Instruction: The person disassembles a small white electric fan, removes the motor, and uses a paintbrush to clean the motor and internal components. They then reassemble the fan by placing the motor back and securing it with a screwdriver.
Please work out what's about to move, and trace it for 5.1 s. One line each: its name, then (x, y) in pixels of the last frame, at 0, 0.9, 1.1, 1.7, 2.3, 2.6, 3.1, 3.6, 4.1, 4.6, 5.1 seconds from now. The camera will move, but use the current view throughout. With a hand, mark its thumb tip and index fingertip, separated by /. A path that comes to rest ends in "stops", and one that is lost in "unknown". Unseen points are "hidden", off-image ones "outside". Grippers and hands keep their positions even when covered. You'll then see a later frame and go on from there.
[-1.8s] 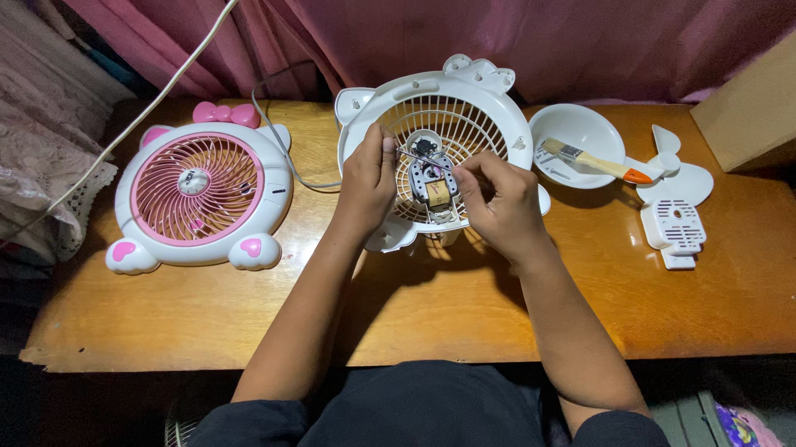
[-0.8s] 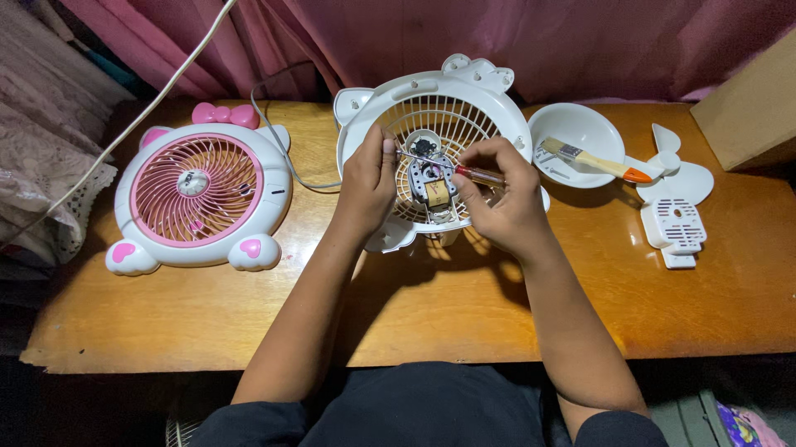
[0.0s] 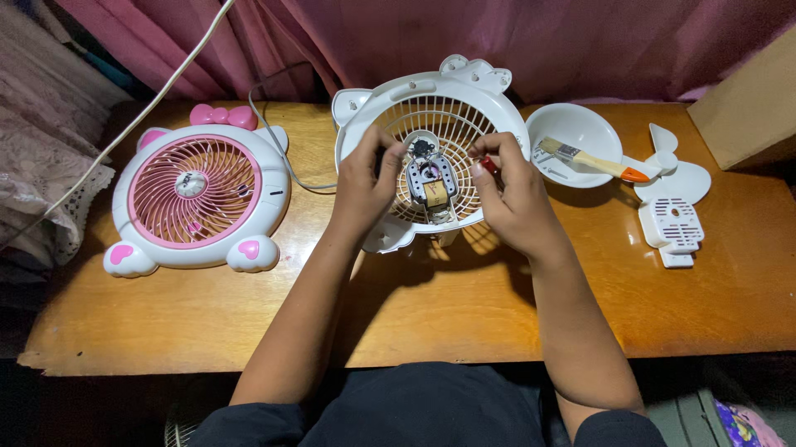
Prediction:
red-handled screwdriver: (488, 163) (526, 163) (575, 139) (568, 149) (523, 185) (488, 198) (486, 202) (556, 179) (631, 221) (632, 231) (637, 232)
black motor bearing bracket: (428, 169) hidden hidden (434, 169) (447, 179) (450, 184) (452, 186) (510, 161) (598, 203) (618, 216) (618, 215)
left hand: (402, 143)/(394, 155) (435, 185)/(425, 177) (429, 178)/(427, 171) (427, 169)/(436, 138) (437, 197)/(443, 175) (426, 204)/(446, 172) (435, 188)/(441, 169) (413, 211)/(449, 181) (431, 220)/(459, 198) (437, 210)/(466, 203) (443, 209)/(468, 200)
right hand: (473, 165)/(473, 153) (487, 165)/(490, 159) (536, 135)/(540, 135) (551, 155)/(562, 155) (481, 186)/(491, 173) (459, 198)/(460, 174) (468, 200)/(466, 181) (514, 182)/(526, 161) (597, 216)/(614, 205) (612, 227)/(624, 235) (623, 224)/(635, 235)

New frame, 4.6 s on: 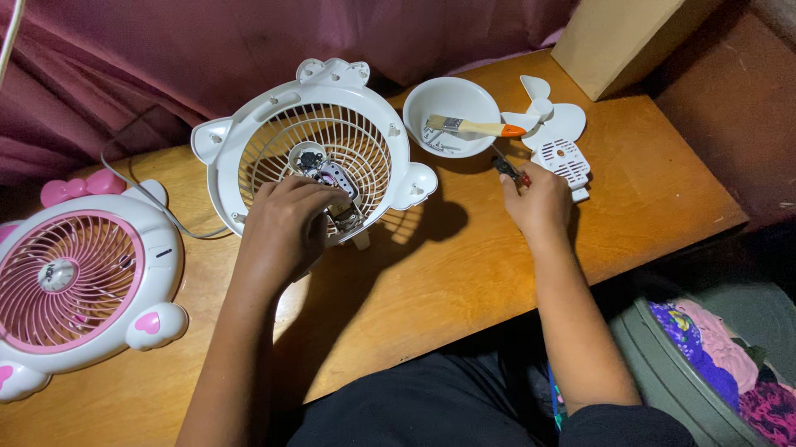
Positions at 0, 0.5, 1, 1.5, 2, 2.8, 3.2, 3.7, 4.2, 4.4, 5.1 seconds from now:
red-handled screwdriver: (520, 176) (524, 176) (442, 180) hidden hidden hidden hidden hidden hidden (337, 140) (336, 146)
metal motor stator with yellow coil: (337, 191) (337, 191) (337, 191) (324, 196) (317, 188) (310, 185) (309, 183) (308, 176) (318, 164) (320, 162) (316, 158)
left hand: (318, 218)/(343, 202) (322, 215)/(344, 199) (321, 216)/(328, 192) (297, 199)/(295, 185) (293, 196)/(285, 202) (301, 205)/(292, 202) (302, 204)/(294, 205) (299, 202)/(293, 201) (280, 185)/(280, 183) (289, 189)/(282, 175) (304, 211)/(294, 174)
right hand: (502, 177)/(515, 181) (510, 172)/(524, 179) (416, 181)/(428, 170) (322, 174)/(316, 153) (324, 212)/(303, 167) (327, 203)/(310, 166) (322, 203)/(309, 166) (304, 203)/(302, 154) (305, 162)/(317, 138) (306, 158)/(312, 132) (308, 165)/(305, 133)

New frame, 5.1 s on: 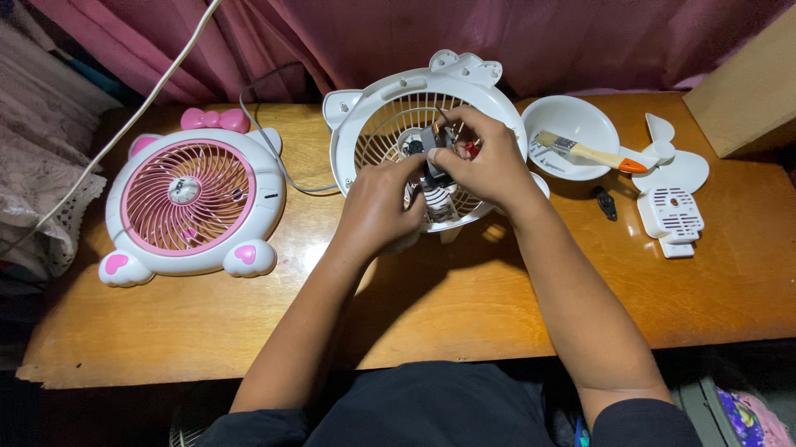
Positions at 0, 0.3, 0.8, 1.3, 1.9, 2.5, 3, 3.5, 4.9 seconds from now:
red-handled screwdriver: (468, 145) (477, 147) (497, 143) (493, 138) (503, 120) (491, 121) (488, 115) (483, 120) hidden
metal motor stator with yellow coil: (439, 151) (446, 149) (463, 145) (461, 148) (473, 128) (463, 136) (459, 134) (455, 136) (433, 149)
purple rotor with metal shaft: (425, 178) (426, 178) (427, 178) (426, 180) (429, 173) (429, 170) hidden hidden (403, 136)
left hand: (419, 198)/(420, 162) (433, 182)/(427, 160) (437, 195)/(431, 163) (439, 199)/(433, 169) (428, 203)/(419, 186) (423, 184)/(415, 171) (408, 168)/(415, 163) (413, 170)/(415, 164) (396, 95)/(388, 101)
right hand: (436, 157)/(441, 126) (442, 157)/(448, 129) (457, 149)/(467, 116) (452, 158)/(457, 117) (466, 135)/(471, 97) (457, 146)/(465, 108) (457, 143)/(463, 106) (452, 146)/(462, 111) (433, 166)/(425, 119)

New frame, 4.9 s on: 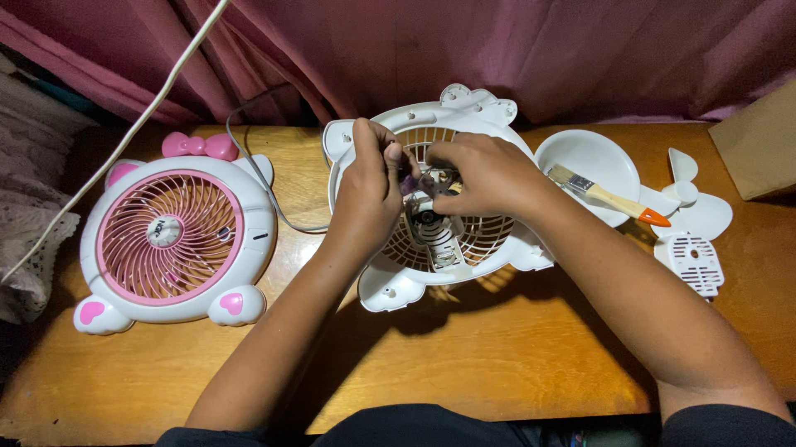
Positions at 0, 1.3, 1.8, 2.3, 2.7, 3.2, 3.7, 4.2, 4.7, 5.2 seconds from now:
red-handled screwdriver: hidden hidden hidden hidden hidden hidden hidden (479, 204) (501, 204) (546, 209)
metal motor stator with yellow coil: (438, 189) (428, 188) (424, 177) (435, 175) (435, 171) (435, 170) (433, 173) (434, 177) (443, 173) (427, 177)
black motor bearing bracket: (427, 217) (421, 206) (420, 216) (419, 219) (417, 217) (417, 215) (422, 206) (443, 200) (466, 192) (495, 195)
purple rotor with metal shaft: (407, 183) (404, 160) (399, 155) (386, 160) (386, 160) (389, 163) (390, 163) (392, 163) hidden hidden
left hand: (399, 140)/(391, 145) (396, 147)/(401, 164) (401, 158)/(401, 164) (386, 157)/(390, 170) (389, 160)/(389, 171) (391, 163)/(395, 172) (376, 159)/(385, 171) (397, 164)/(402, 176) (436, 180)/(432, 184) (494, 212)/(485, 209)
right hand: (437, 207)/(430, 156) (438, 213)/(414, 172) (438, 217)/(439, 206) (452, 229)/(445, 222) (435, 222)/(438, 219) (441, 222)/(442, 218) (439, 222)/(438, 210) (451, 213)/(452, 204) (466, 204)/(477, 197) (495, 197)/(499, 190)

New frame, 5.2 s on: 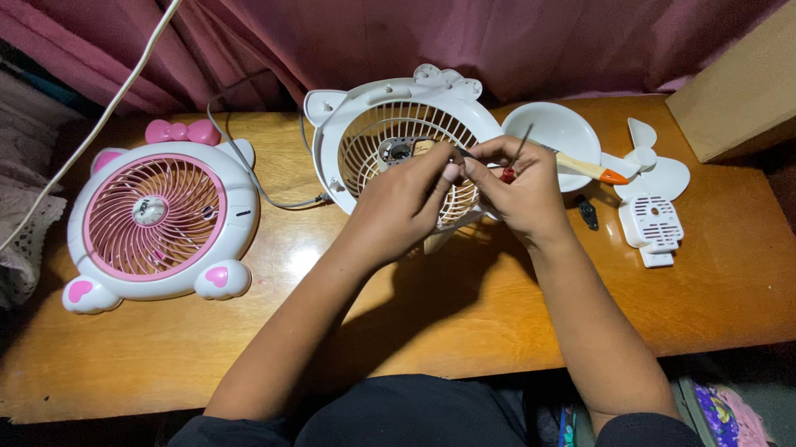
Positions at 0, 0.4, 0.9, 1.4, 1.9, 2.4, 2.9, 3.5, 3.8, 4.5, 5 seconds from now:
red-handled screwdriver: (509, 170) (557, 182) (619, 230) (622, 253) (607, 250) (595, 249) (580, 249) (534, 209) (519, 183) (490, 148) (467, 173)
black motor bearing bracket: (459, 156) (506, 166) (557, 204) (572, 232) (572, 224) (572, 221) (565, 211) stops
purple rotor with metal shaft: hidden hidden (541, 193) (552, 196) (544, 206) (542, 210) (519, 212) (472, 212) (444, 192) (402, 131) (383, 152)
left hand: (457, 169)/(450, 169) (498, 186)/(490, 184) (546, 200)/(534, 201) (557, 212)/(557, 205) (548, 219)/(554, 205) (549, 224)/(553, 208) (522, 237)/(541, 201) (490, 229)/(480, 173) (464, 213)/(444, 156) (385, 141)/(378, 129) (363, 143)/(356, 145)
right hand: (462, 162)/(466, 155) (512, 174)/(511, 163) (578, 214)/(580, 205) (588, 235)/(590, 227) (584, 232)/(591, 237) (571, 229)/(586, 243) (546, 223)/(567, 238) (499, 185)/(496, 173) (475, 163)/(477, 158) (454, 113)/(455, 121) (420, 153)/(425, 152)

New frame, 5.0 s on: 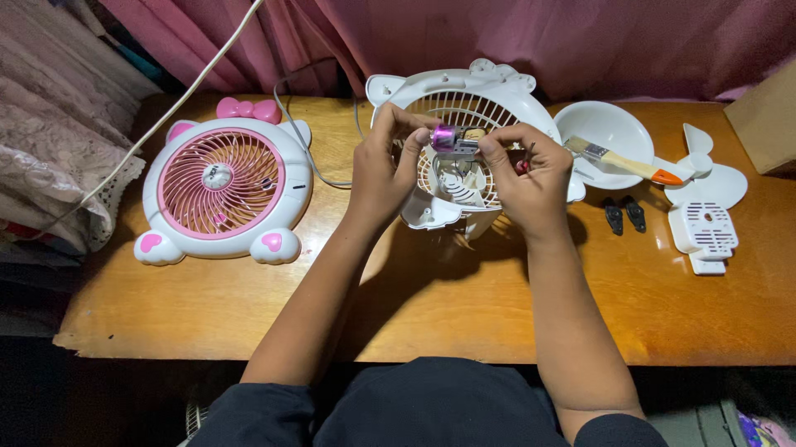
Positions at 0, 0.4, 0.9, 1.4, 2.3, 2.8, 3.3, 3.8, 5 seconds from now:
red-handled screwdriver: (524, 164) (517, 174) (491, 180) (502, 177) (510, 177) (498, 178) (505, 174) (504, 173) (527, 176)
purple rotor with metal shaft: (444, 138) (443, 157) (432, 151) (434, 151) (433, 153) (433, 148) (440, 155) (443, 159) (447, 159)
left hand: (426, 128)/(419, 129) (453, 174)/(449, 139) (435, 148)/(437, 142) (439, 151)/(437, 140) (439, 151)/(439, 143) (442, 153)/(437, 141) (450, 165)/(442, 144) (455, 177)/(445, 143) (459, 171)/(453, 145)
right hand: (480, 141)/(483, 141) (478, 145)/(481, 148) (467, 154)/(473, 175) (469, 154)/(462, 168) (463, 164)/(462, 156) (464, 157)/(462, 159) (476, 147)/(473, 165) (478, 147)/(479, 184) (513, 155)/(502, 151)

